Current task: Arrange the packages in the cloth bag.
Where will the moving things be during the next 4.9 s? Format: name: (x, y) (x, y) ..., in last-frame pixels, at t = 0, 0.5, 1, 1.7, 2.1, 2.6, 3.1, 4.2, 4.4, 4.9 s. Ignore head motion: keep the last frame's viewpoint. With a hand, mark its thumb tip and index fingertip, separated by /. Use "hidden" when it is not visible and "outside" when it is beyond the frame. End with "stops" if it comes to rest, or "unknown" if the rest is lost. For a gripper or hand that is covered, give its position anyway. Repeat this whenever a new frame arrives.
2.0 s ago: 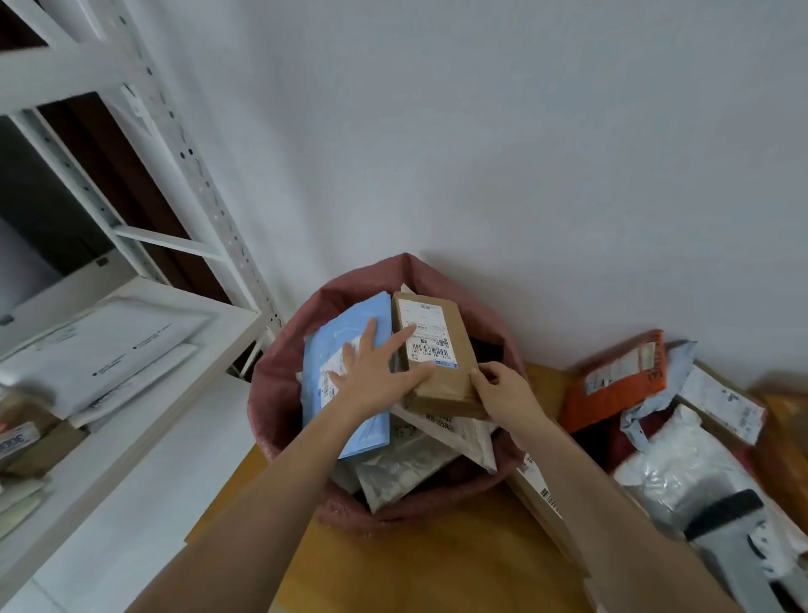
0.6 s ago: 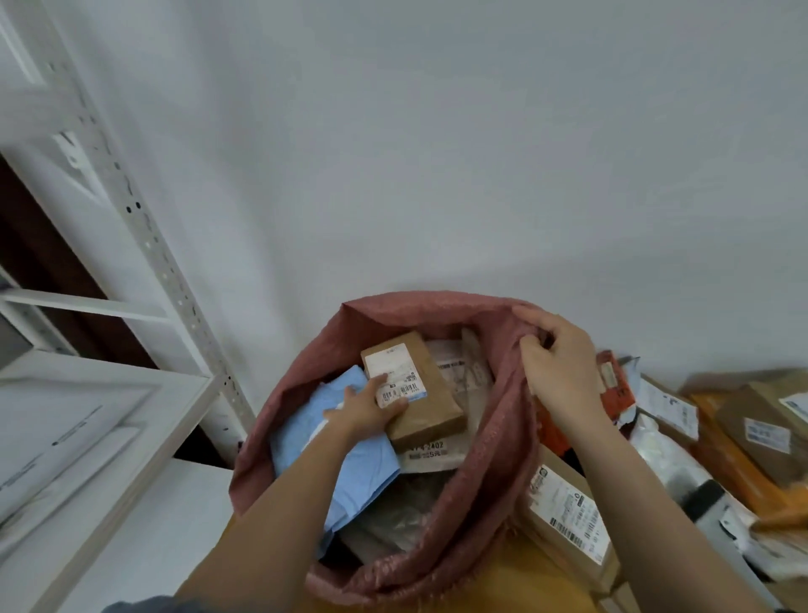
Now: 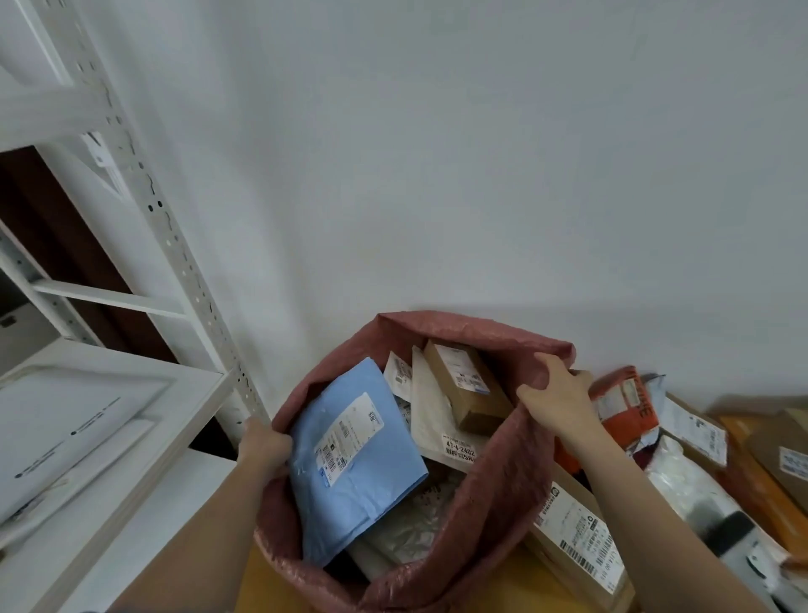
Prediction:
red woven cloth bag: (410, 461) (393, 428) (385, 402) (401, 452) (404, 454) (418, 453) (412, 456) (403, 442) (403, 449) (401, 448)
left hand: (280, 448)/(255, 435) (225, 305)/(241, 304) (113, 260)/(143, 247) (250, 380)/(248, 380) (291, 405)/(302, 381) (301, 419)/(303, 407) (301, 366)/(278, 314) (453, 571)/(440, 594) (509, 507)/(497, 494) outside/(698, 607)
right hand: (523, 386)/(537, 351) (516, 331)/(505, 276) (577, 276)/(572, 216) (534, 357)/(564, 313) (514, 427)/(516, 346) (600, 431)/(560, 386) (561, 440)/(573, 395) (697, 526)/(690, 469) (796, 562)/(783, 504) outside

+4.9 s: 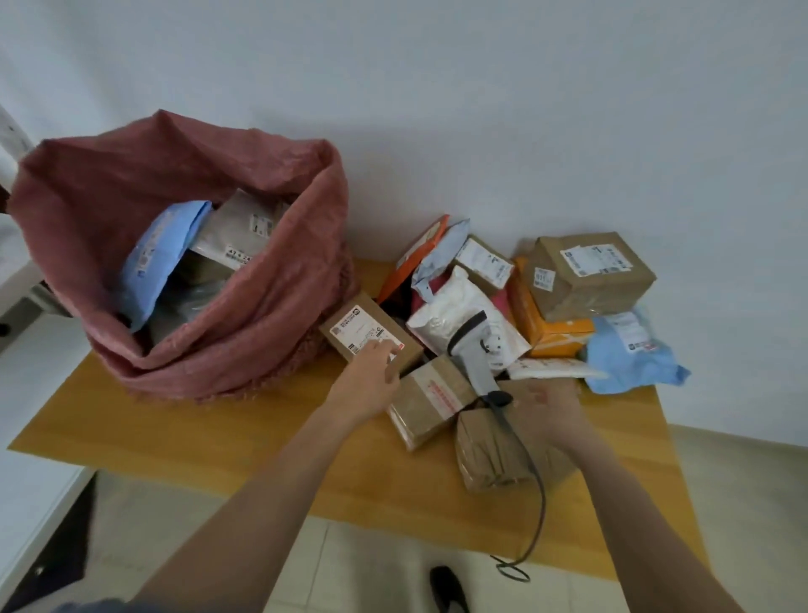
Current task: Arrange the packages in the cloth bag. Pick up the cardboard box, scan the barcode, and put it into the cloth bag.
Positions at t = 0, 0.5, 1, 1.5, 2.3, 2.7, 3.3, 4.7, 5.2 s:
handheld barcode scanner: (472, 351) (476, 351) (481, 348) (497, 315) (492, 219) (402, 213) (379, 195) (429, 179) (408, 186)
cardboard box with red-printed tape: (429, 399) (429, 395) (428, 397) (427, 390) (382, 267) (323, 261) (185, 240) (145, 202) (260, 198)
left hand: (396, 370)/(399, 348) (442, 435)/(418, 382) (434, 424)/(416, 383) (453, 411)/(410, 354) (386, 292)/(378, 268) (348, 291)/(277, 255) (197, 278)/(161, 254) (135, 188)/(140, 209) (238, 166)/(230, 163)
right hand: (517, 404)/(512, 386) (480, 392)/(490, 369) (481, 391)/(489, 358) (500, 354)/(494, 342) (452, 276)/(459, 237) (366, 280)/(367, 242) (362, 261)/(374, 271) (413, 217)/(433, 235) (382, 207)/(392, 222)

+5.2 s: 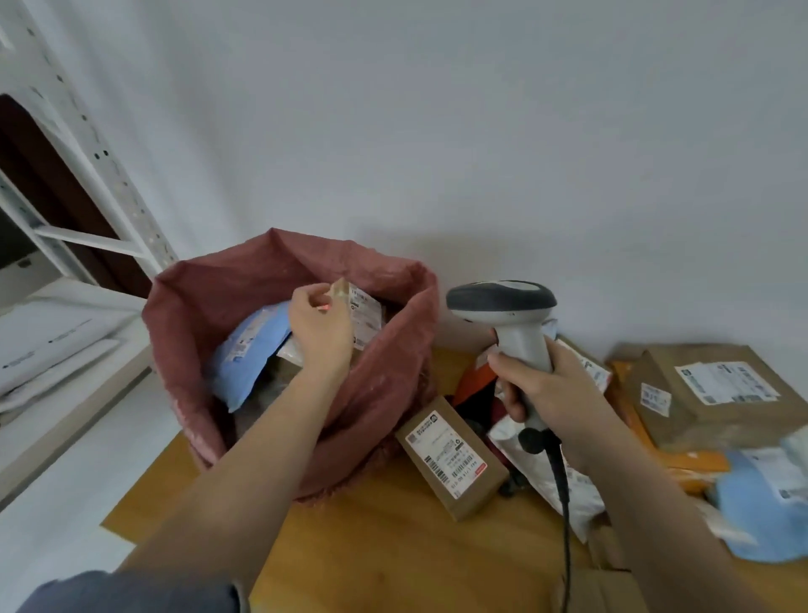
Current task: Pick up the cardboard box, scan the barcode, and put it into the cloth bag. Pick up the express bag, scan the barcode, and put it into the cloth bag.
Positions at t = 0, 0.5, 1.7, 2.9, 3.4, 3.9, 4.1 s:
handheld barcode scanner: (511, 326) (570, 361) (528, 443) (684, 285) (672, 274) (639, 273) (630, 266)
cardboard box with red-printed tape: (353, 319) (305, 332) stops
cardboard box with red-cornered label: (451, 456) (450, 455) (467, 455) (491, 282) (473, 232) (424, 196) (389, 208)
left hand: (337, 290)/(330, 287) (468, 448)/(474, 416) (454, 467)/(443, 473) (414, 252)/(405, 245) (405, 262)/(411, 266) (402, 267)/(382, 245) (374, 272)/(351, 255)
right hand: (484, 352)/(493, 365) (543, 385)/(554, 398) (518, 474)/(522, 468) (661, 348)/(648, 330) (639, 339)/(619, 322) (605, 342)/(601, 330) (595, 342)/(589, 336)

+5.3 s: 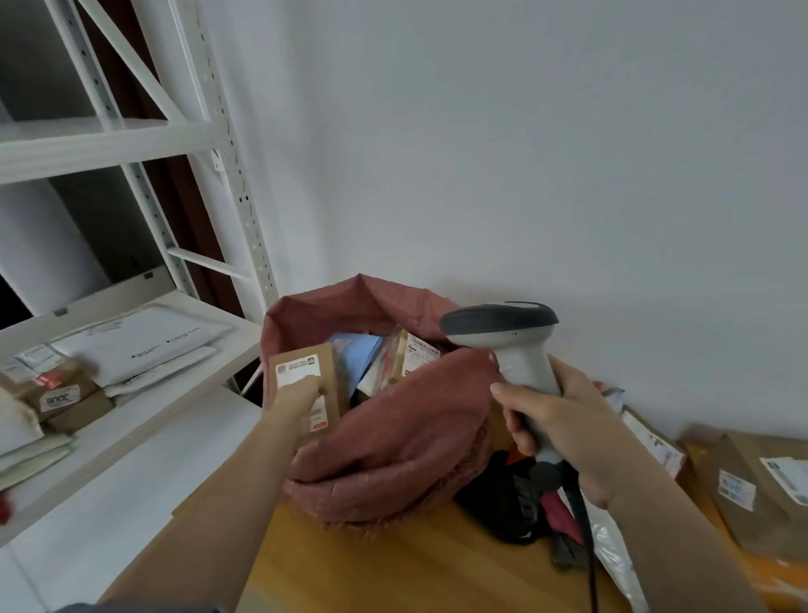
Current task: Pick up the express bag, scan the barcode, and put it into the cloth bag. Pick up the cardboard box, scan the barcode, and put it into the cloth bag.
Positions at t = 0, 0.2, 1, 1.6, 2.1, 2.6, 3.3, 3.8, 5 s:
red woven cloth bag: (379, 404) (379, 404) (382, 405) (383, 408) (372, 402) (358, 413) (354, 414) (363, 417) (363, 417)
handheld barcode scanner: (511, 345) (514, 356) (487, 380) (464, 369) (499, 367) (497, 366) (620, 393) (752, 458) (656, 491)
cardboard box with red-cornered label: (306, 386) (295, 390) (297, 400) (283, 422) stops
taped cardboard box with purple-marked label: outside outside outside outside outside outside outside outside (544, 595)
left hand: (325, 392)/(322, 384) (331, 402)/(323, 399) (323, 430)/(274, 449) (250, 420)/(259, 410) (233, 401)/(244, 406) (357, 477)/(340, 439) (471, 408)/(409, 353) (629, 577)/(607, 537) outside/(526, 557)
right hand: (487, 386)/(496, 389) (492, 396)/(505, 403) (470, 417)/(480, 421) (449, 405)/(455, 407) (483, 407)/(485, 403) (481, 405)/(477, 396) (599, 426)/(607, 429) (731, 488)/(729, 486) (644, 525)/(652, 527)

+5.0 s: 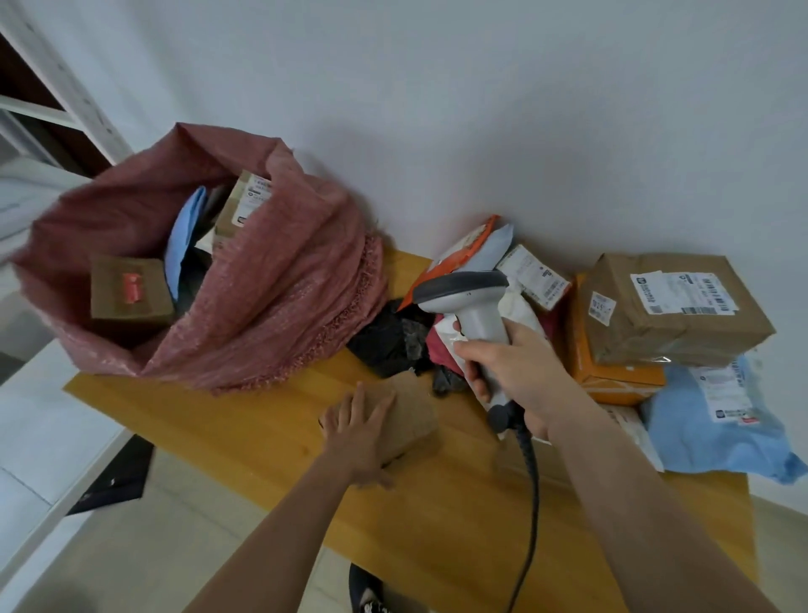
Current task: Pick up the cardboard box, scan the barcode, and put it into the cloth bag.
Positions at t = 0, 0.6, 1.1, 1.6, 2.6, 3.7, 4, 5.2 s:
handheld barcode scanner: (471, 311) (510, 231) (424, 120) (295, 89) (146, 61) (193, 121) (225, 126) (718, 386)
taped cardboard box with purple-marked label: (394, 417) (407, 307) (306, 172) (224, 130) (75, 140) (165, 282) (169, 283) (156, 285)
slim cardboard box with blue-marked label: (533, 458) hidden hidden hidden hidden hidden hidden (582, 478)
left hand: (397, 485)/(390, 388) (401, 316)/(375, 288) (284, 201)/(322, 189) (227, 176)/(246, 160) (75, 194)/(100, 163) (152, 291)/(162, 279) (161, 267)/(121, 268) (544, 486)/(548, 426)
right hand: (453, 346)/(461, 346) (468, 260)/(470, 264) (372, 167)/(365, 163) (254, 140)/(263, 129) (134, 170)/(139, 168) (175, 187)/(177, 181) (204, 187)/(208, 178) (689, 424)/(681, 412)

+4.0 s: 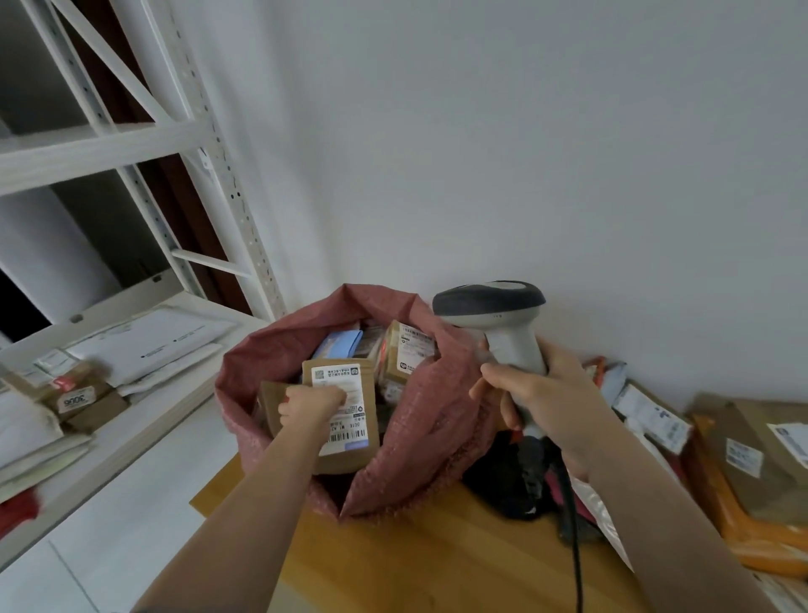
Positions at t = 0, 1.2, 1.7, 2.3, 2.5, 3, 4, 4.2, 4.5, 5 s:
handheld barcode scanner: (500, 324) outside outside (710, 415) (632, 396) (502, 388) (471, 376) (443, 390) (461, 378) (528, 370)
slim cardboard box with blue-marked label: hidden outside outside (583, 471) (551, 453) (457, 475) (345, 421) (294, 407) (280, 388) (305, 383)
left hand: (342, 399)/(304, 397) outside/(720, 597) outside/(648, 612) (502, 456)/(501, 430) (483, 442)/(484, 415) (451, 443)/(453, 438) (315, 420)/(330, 411) (281, 425)/(289, 412) (294, 416)/(285, 395) (315, 414)/(301, 389)
right hand: (480, 363)/(478, 355) outside outside (663, 451)/(672, 446) (593, 437)/(598, 431) (469, 437)/(466, 401) (459, 417)/(456, 396) (442, 436)/(439, 426) (464, 437)/(467, 439) (535, 440)/(547, 441)

